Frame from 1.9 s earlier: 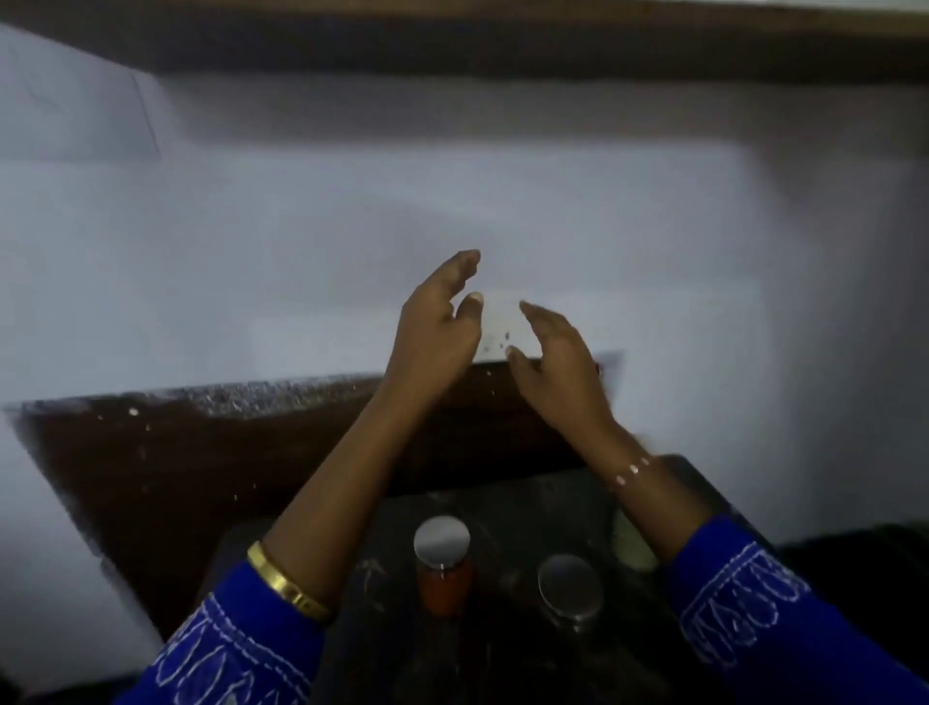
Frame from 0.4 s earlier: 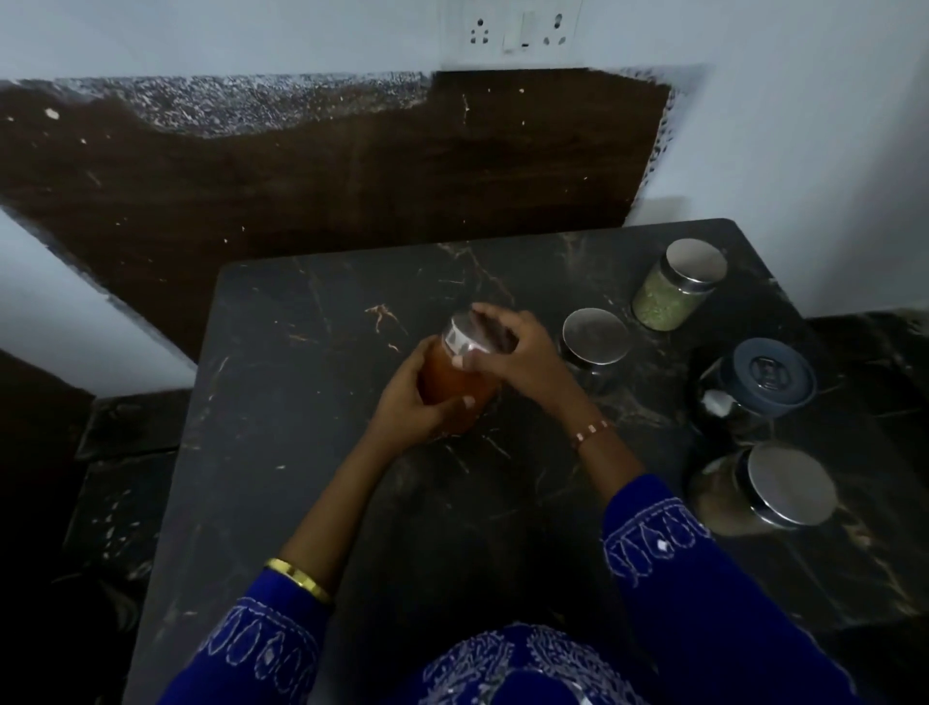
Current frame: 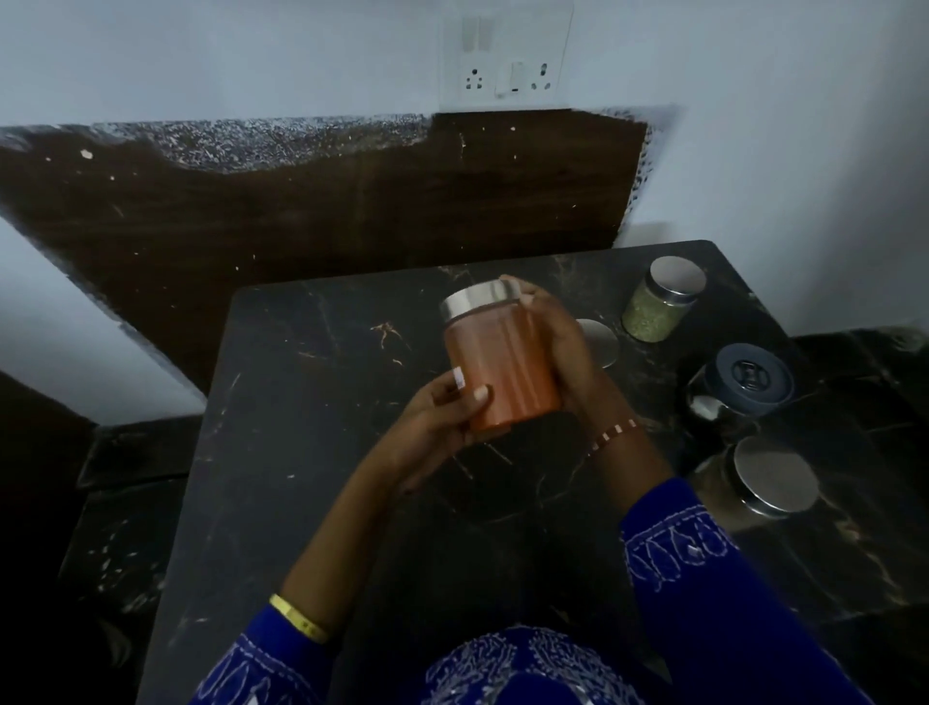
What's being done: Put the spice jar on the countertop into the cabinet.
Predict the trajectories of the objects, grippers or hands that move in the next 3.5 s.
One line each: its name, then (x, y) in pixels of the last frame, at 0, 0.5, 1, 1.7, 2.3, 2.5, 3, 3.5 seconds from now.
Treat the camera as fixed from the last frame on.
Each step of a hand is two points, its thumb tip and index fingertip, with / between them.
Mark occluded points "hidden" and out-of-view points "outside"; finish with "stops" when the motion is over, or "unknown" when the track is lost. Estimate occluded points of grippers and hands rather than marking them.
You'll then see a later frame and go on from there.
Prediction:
red chilli powder jar with steel lid: (501, 356) (470, 320) (439, 301) hidden hidden hidden hidden hidden
left hand: (508, 396)/(500, 368) (459, 349)/(432, 299) (449, 344)/(420, 280) unknown
right hand: (509, 297)/(499, 282) (487, 308)/(497, 291) (482, 283)/(472, 271) unknown

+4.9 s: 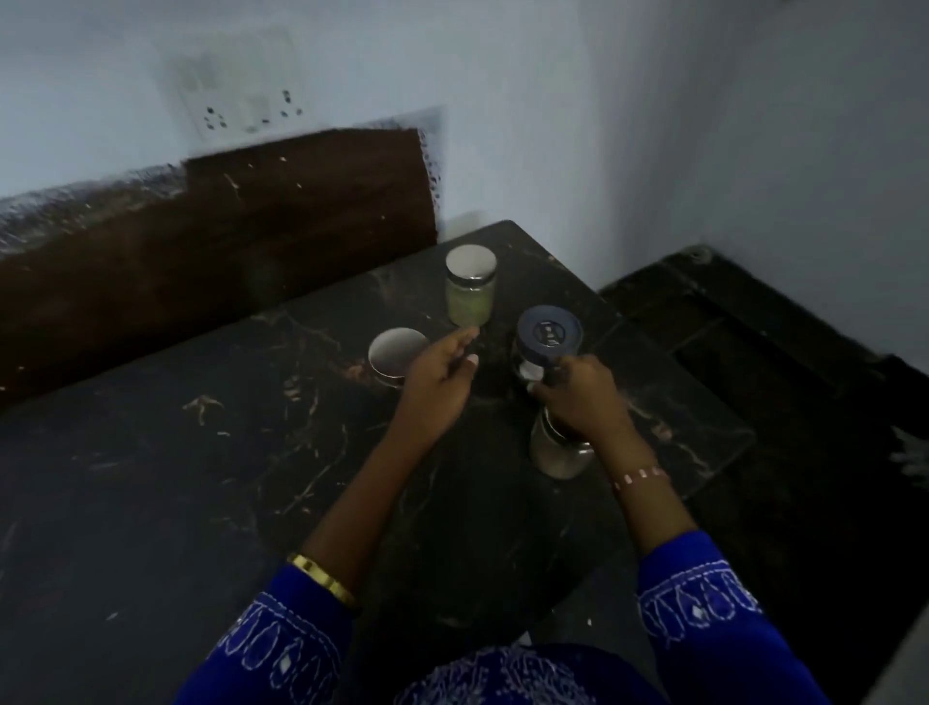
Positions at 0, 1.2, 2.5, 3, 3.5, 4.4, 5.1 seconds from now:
brown spice jar with steel lid: (562, 440) (452, 275) hidden hidden outside outside outside
left hand: (473, 353)/(476, 321) (424, 272)/(443, 278) unknown
right hand: (530, 388)/(544, 365) (483, 216)/(474, 210) unknown

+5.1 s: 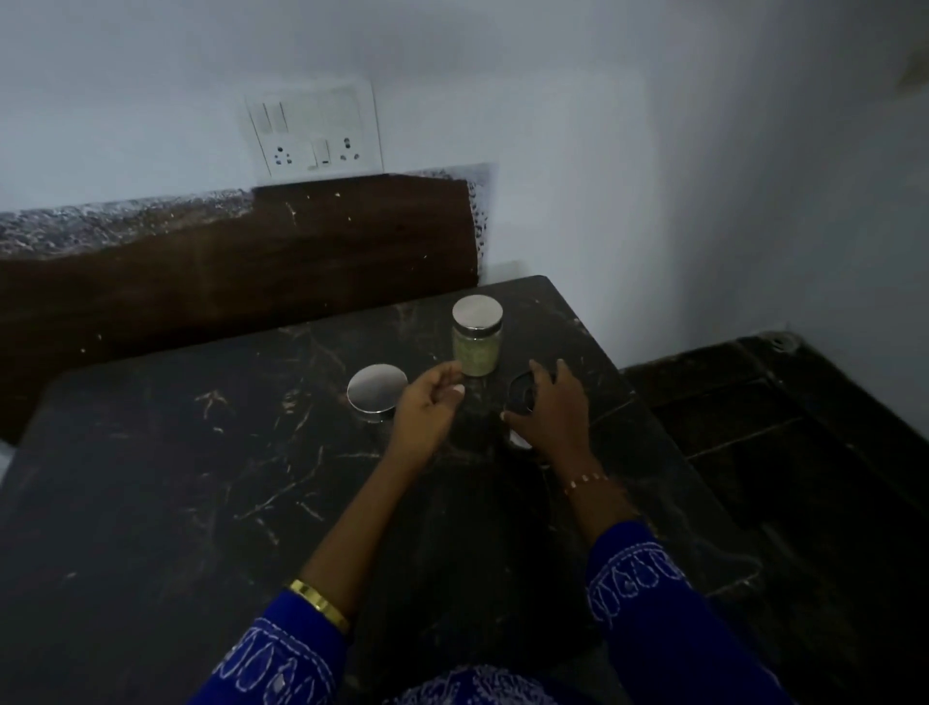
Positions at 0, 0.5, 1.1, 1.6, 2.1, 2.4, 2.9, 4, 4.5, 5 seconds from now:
black pepper jar with grey lid: (524, 407) (483, 410) (405, 387) (388, 360) (461, 296) (517, 196) outside outside outside outside
left hand: (458, 386)/(460, 359) (429, 409)/(445, 408) (340, 408)/(386, 395) (317, 399)/(350, 352) (429, 315)/(446, 288) (503, 214)/(499, 195) outside outside outside outside
right hand: (500, 411)/(536, 354) (484, 397)/(504, 352) (440, 372)/(429, 357) (408, 360)/(413, 334) (494, 326)/(509, 244) (567, 220)/(577, 130) outside outside outside outside

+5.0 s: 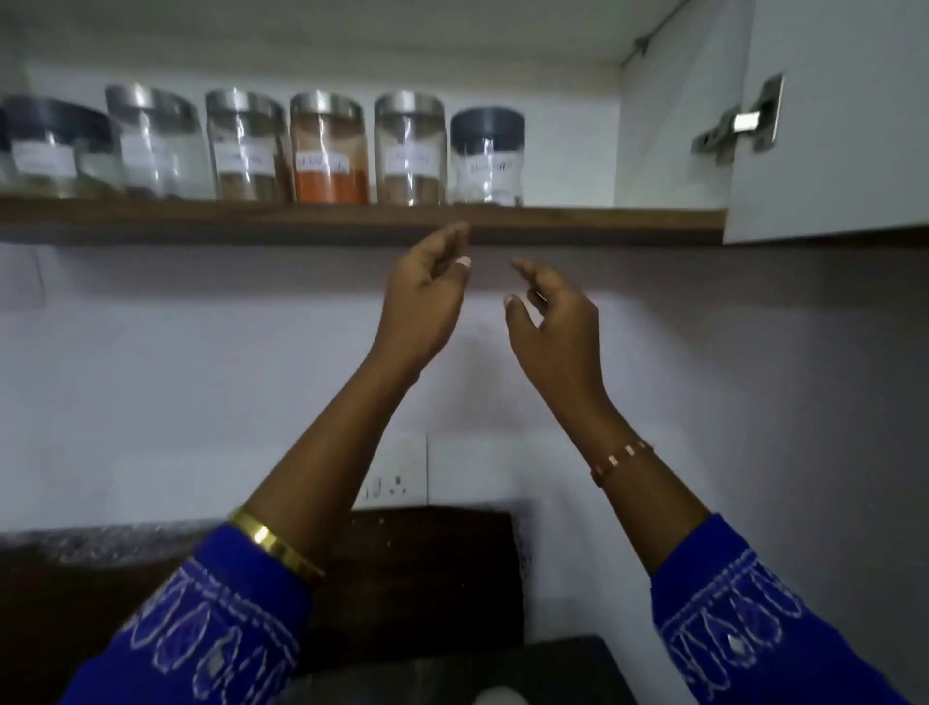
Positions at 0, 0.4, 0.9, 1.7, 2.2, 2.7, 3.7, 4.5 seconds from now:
fennel jar with steel lid: (501, 698) (501, 698) (501, 698) outside outside outside outside outside
left hand: (464, 257)/(463, 218) (480, 550)/(489, 503) outside outside outside outside outside outside
right hand: (509, 294)/(514, 256) (530, 594)/(535, 552) outside outside/(507, 697) outside outside outside outside

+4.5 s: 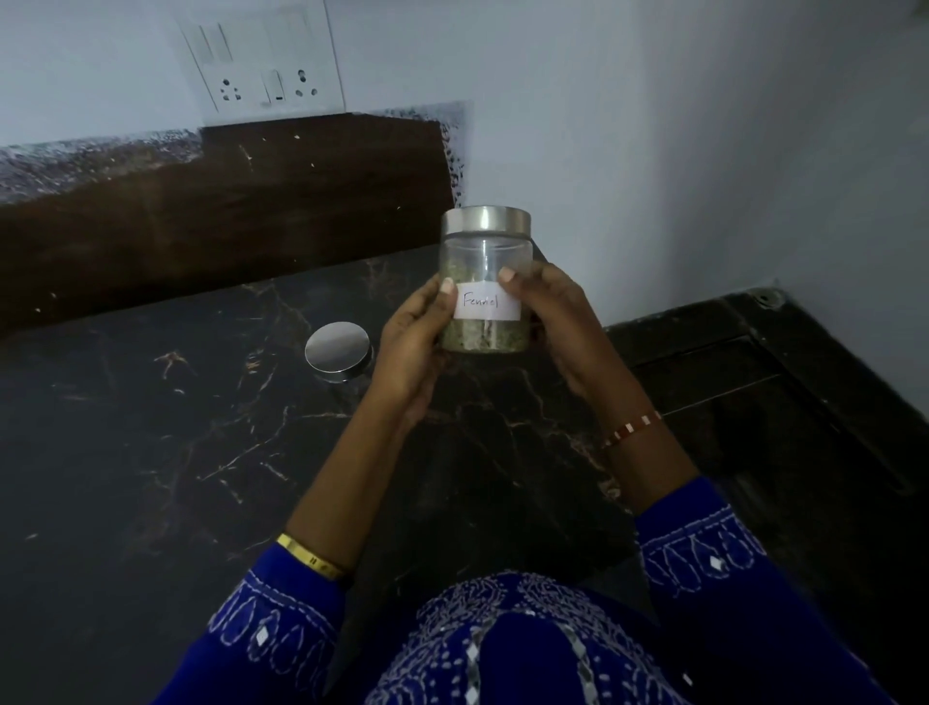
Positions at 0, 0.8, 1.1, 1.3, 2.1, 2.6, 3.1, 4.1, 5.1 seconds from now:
fennel jar with steel lid: (485, 281) outside outside hidden outside outside outside stops
black pepper jar with steel lid: (343, 366) (343, 366) (343, 366) (343, 366) (343, 366) (343, 366) (343, 366) (339, 361) (381, 332)
left hand: (453, 289)/(465, 279) outside unknown
right hand: (501, 273)/(494, 268) outside unknown

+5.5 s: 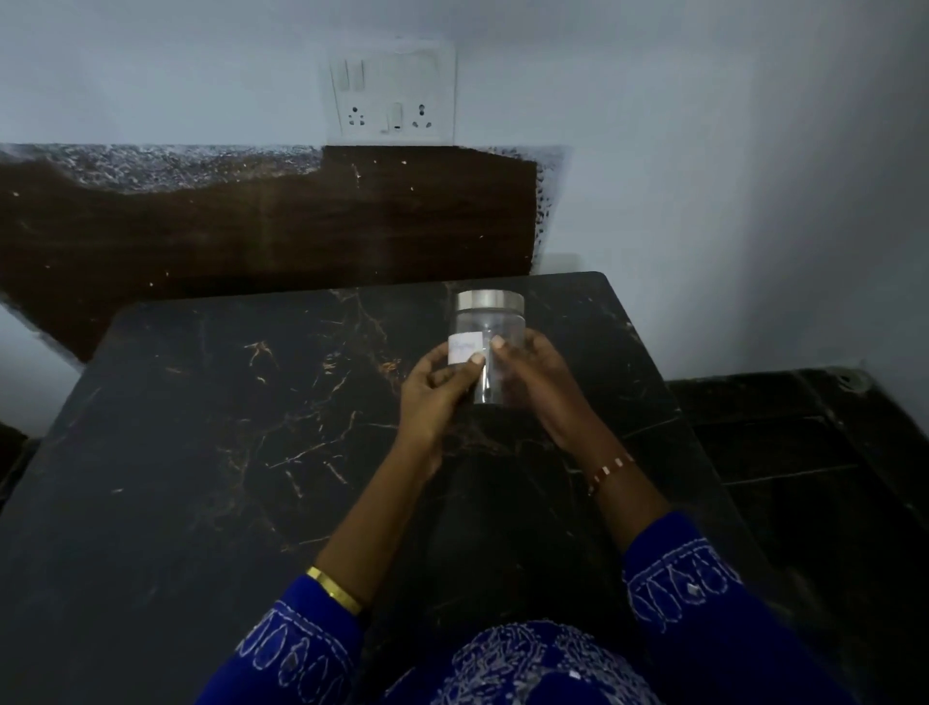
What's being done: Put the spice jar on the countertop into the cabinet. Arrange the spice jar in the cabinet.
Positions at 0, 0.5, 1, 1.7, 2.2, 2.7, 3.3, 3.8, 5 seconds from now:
black pepper jar with steel lid: (488, 347) (549, 321) (633, 67) hidden outside outside outside outside outside
left hand: (474, 359)/(464, 345) (507, 325)/(523, 324) (570, 77)/(588, 77) unknown
right hand: (494, 340)/(499, 327) (557, 316)/(546, 310) (636, 71)/(627, 73) unknown

